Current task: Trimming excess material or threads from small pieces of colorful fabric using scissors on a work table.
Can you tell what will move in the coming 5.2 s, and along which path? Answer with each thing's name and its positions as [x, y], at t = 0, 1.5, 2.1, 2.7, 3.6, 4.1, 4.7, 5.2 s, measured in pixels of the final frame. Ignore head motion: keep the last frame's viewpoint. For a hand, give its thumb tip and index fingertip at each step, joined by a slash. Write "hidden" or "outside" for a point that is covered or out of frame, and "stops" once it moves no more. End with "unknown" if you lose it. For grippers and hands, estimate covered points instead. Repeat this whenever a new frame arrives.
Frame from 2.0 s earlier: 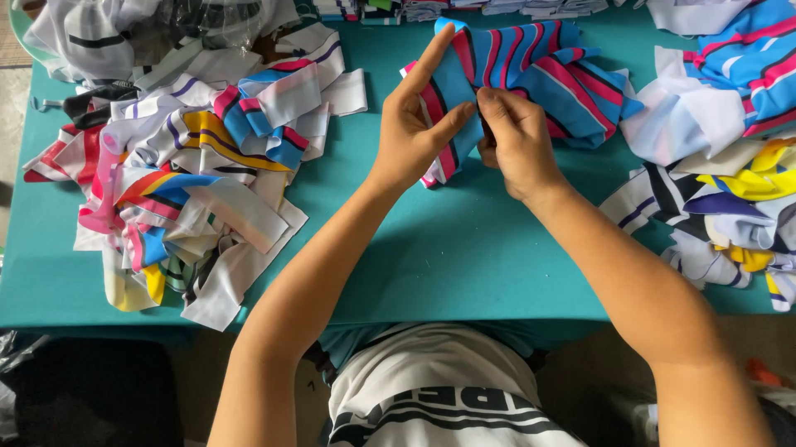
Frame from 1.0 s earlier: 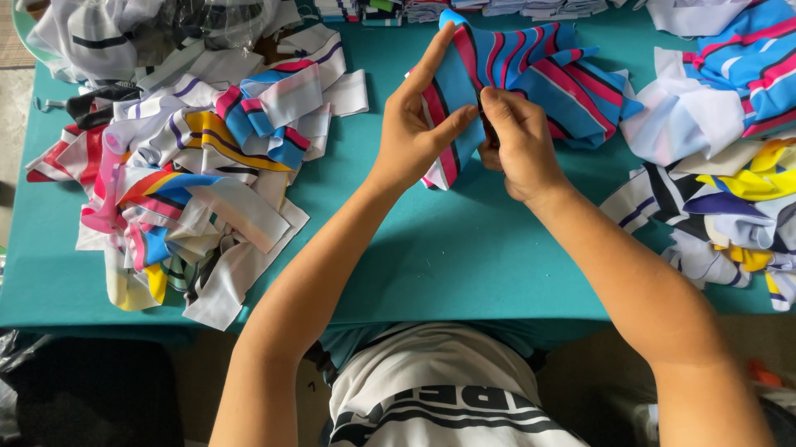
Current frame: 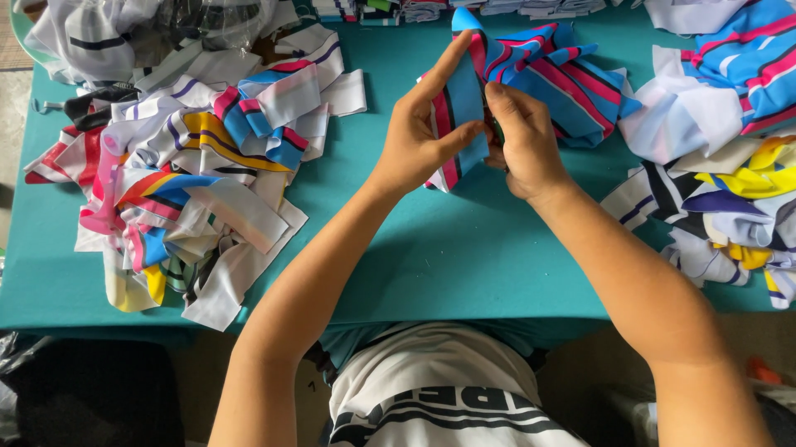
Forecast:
thread snips: [495, 128] [500, 122] [502, 118] [607, 46] [531, 94] [483, 124] stops
large blue and pink striped fabric: [557, 82] [562, 83] [564, 79] [528, 68] [568, 73] stops
narrow blue and pink fabric strip: [459, 114] [465, 119] [467, 119] [411, 130] [429, 129] [439, 101] [442, 97] [449, 96]
left hand: [483, 121]/[466, 37] [492, 137]/[485, 48] [483, 138]/[480, 46] [395, 73]/[389, 27] [440, 84]/[442, 52] [459, 99]/[448, 40] [462, 104]/[451, 39] [468, 108]/[457, 43]
right hand: [490, 84]/[500, 125] [501, 79]/[497, 119] [498, 79]/[496, 117] [596, 49]/[603, 38] [481, 95]/[486, 115] [478, 88]/[471, 131] [483, 87]/[484, 133] [484, 87]/[490, 135]

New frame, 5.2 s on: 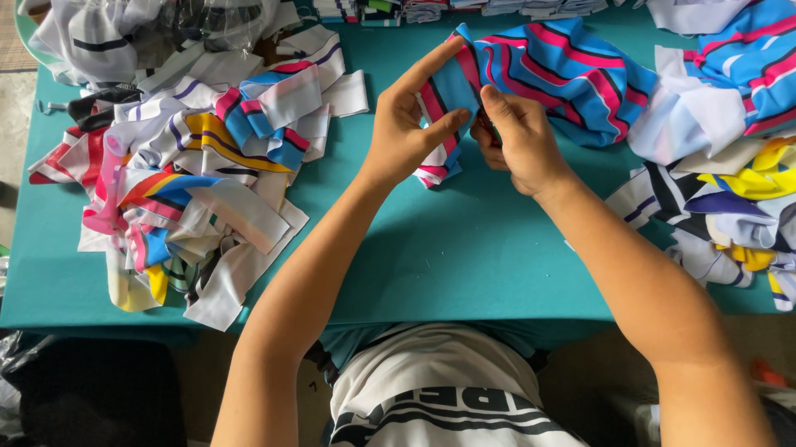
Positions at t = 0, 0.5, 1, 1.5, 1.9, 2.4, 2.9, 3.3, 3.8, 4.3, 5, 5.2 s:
thread snips: [488, 123] [489, 125] [489, 125] [491, 124] [494, 125] [496, 125] [496, 108] [573, 66] [594, 50] [467, 116] hidden hidden
large blue and pink striped fabric: [566, 77] [565, 78] [565, 78] [568, 77] [570, 78] [568, 77] [572, 78] [536, 65] [529, 64] [558, 72] stops
narrow blue and pink fabric strip: [450, 99] [453, 100] [454, 100] [457, 100] [460, 103] [463, 107] [459, 107] [442, 122] [425, 133] [436, 124] [443, 130] [445, 134]
left hand: [469, 111]/[459, 46] [472, 114]/[461, 46] [476, 115]/[463, 44] [479, 118]/[464, 43] [481, 123]/[468, 46] [484, 129]/[472, 49] [480, 125]/[472, 44] [452, 100]/[447, 42] [412, 81]/[410, 34] [439, 84]/[428, 34] [464, 101]/[445, 45] [454, 105]/[454, 74]
right hand: [485, 90]/[492, 138] [484, 90]/[494, 136] [486, 90]/[493, 134] [489, 87]/[495, 131] [492, 86]/[497, 129] [495, 85]/[498, 127] [503, 81]/[499, 133] [534, 85]/[563, 60] [575, 47]/[587, 34] [471, 96]/[466, 132] [475, 93]/[486, 132] [473, 93]/[480, 132]

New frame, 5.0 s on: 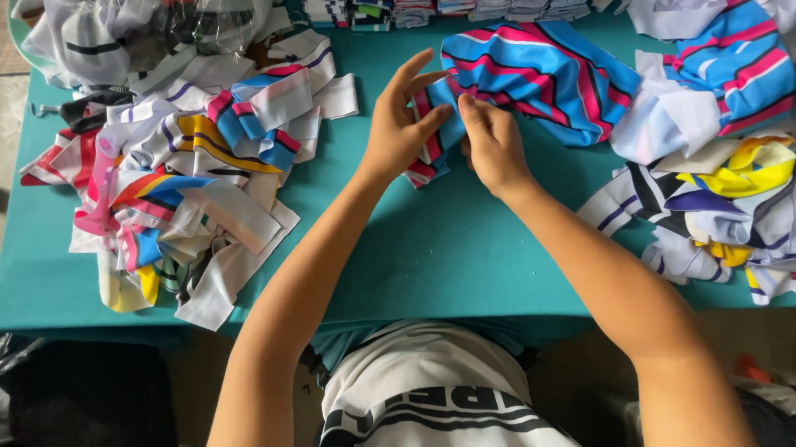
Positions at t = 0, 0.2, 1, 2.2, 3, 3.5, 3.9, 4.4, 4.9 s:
narrow blue and pink fabric strip: [433, 134] [435, 138] [429, 132] [425, 121] stops
left hand: [453, 106]/[433, 52] [444, 110]/[443, 80] [420, 109]/[442, 71] [447, 121]/[446, 83] [448, 122]/[445, 81] [447, 122]/[443, 79] [447, 123]/[442, 77] [444, 122]/[438, 75] [451, 127]/[445, 79]
right hand: [463, 98]/[474, 136] [461, 99]/[469, 136] [462, 93]/[457, 115] [457, 105]/[462, 139] stops

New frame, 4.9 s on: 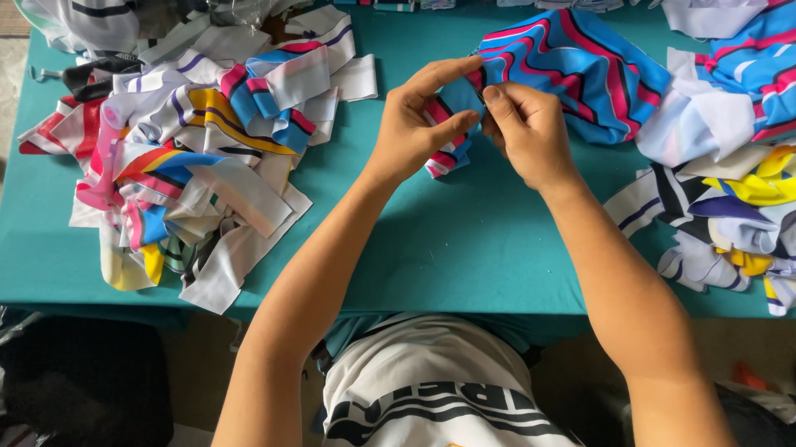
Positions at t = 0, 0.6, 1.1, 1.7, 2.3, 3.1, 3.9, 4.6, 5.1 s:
thread snips: [483, 99] [482, 98] [482, 99] [485, 100] [488, 112] [491, 111] [492, 112] [490, 108] [522, 84]
large blue and pink striped fabric: [576, 70] [574, 69] [571, 70] [579, 70] [577, 70] [582, 73] [585, 73] [586, 74] [592, 71]
narrow blue and pink fabric strip: [454, 104] [455, 106] [456, 106] [460, 111] [458, 115] [457, 115] [459, 115] [453, 127] [448, 124]
left hand: [480, 114]/[478, 62] [481, 117]/[479, 63] [481, 117]/[479, 58] [487, 124]/[484, 62] [484, 130]/[484, 68] [481, 124]/[485, 76] [481, 128]/[487, 78] [480, 131]/[488, 83] [449, 85]/[423, 41]
right hand: [487, 91]/[491, 126] [487, 90]/[493, 126] [487, 91]/[491, 126] [488, 89]/[496, 128] [487, 94]/[496, 132] [491, 93]/[497, 131] [491, 96]/[493, 135] [491, 91]/[480, 122] [490, 99]/[514, 66]

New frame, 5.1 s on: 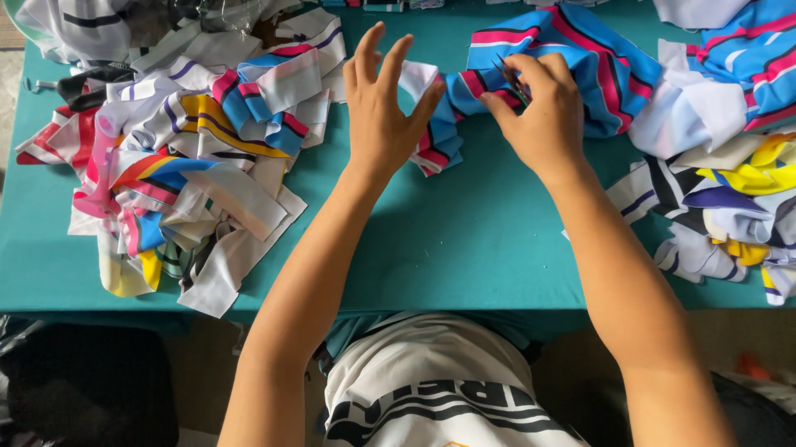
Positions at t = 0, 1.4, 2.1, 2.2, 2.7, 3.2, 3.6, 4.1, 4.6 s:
thread snips: [514, 79] [475, 108] [547, 72] [544, 61] [610, 37] [651, 29] [529, 95] [551, 67] [596, 56]
large blue and pink striped fabric: [578, 65] [554, 77] stops
narrow blue and pink fabric strip: [442, 122] [430, 119] [476, 99] [482, 94] [510, 91] [513, 119] [462, 102] [482, 83] [531, 59]
left hand: [441, 83]/[413, 40] [433, 101]/[429, 70] [461, 105]/[447, 66] [459, 94]/[444, 64] [470, 136]/[461, 147] [455, 183]/[460, 186] [466, 117]/[466, 63] [478, 129]/[457, 141] [493, 150]/[486, 150]
right hand: [483, 96]/[505, 63] [458, 122]/[457, 124] [512, 75]/[518, 78] [506, 70]/[516, 71] [559, 43]/[564, 35] [609, 30]/[599, 29] [485, 81]/[481, 103] [510, 77]/[523, 110] [540, 81]/[563, 86]

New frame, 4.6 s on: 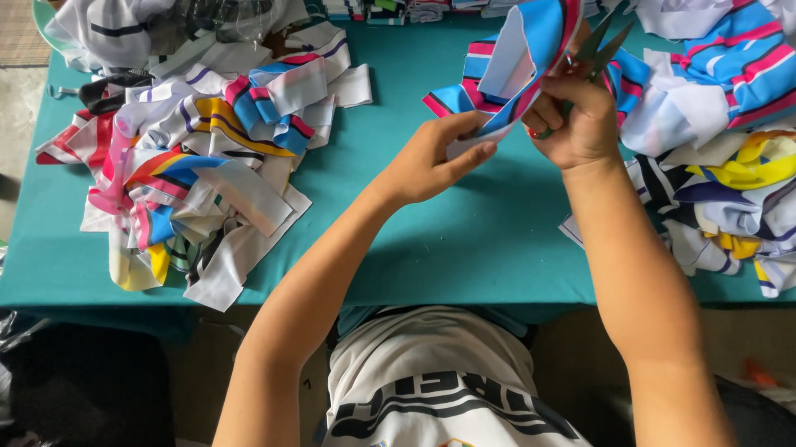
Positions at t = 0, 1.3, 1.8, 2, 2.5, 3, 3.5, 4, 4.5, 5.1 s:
thread snips: [590, 60] [513, 91] [499, 97] [503, 93] [509, 96] [494, 110] [472, 121] [474, 122] [477, 127] [467, 114]
narrow blue and pink fabric strip: [529, 62] [452, 106] [444, 105] [449, 111] [447, 112] [433, 93] [431, 87] [436, 87] [428, 81] [432, 87]
left hand: [494, 147]/[487, 149] [438, 78]/[469, 143] [439, 90]/[431, 86] [455, 102]/[410, 42] [459, 101]/[442, 51] [441, 92]/[429, 52] [455, 103]/[432, 42] [461, 104]/[438, 45] [450, 95]/[425, 40] [454, 100]/[429, 47]
right hand: [538, 84]/[560, 88] [470, 105]/[472, 107] [460, 113]/[465, 113] [464, 108]/[467, 111] [470, 115]/[469, 111] [507, 78]/[459, 122] [475, 99]/[466, 144] [475, 99]/[471, 144] [479, 101]/[454, 123] [470, 106]/[468, 137]

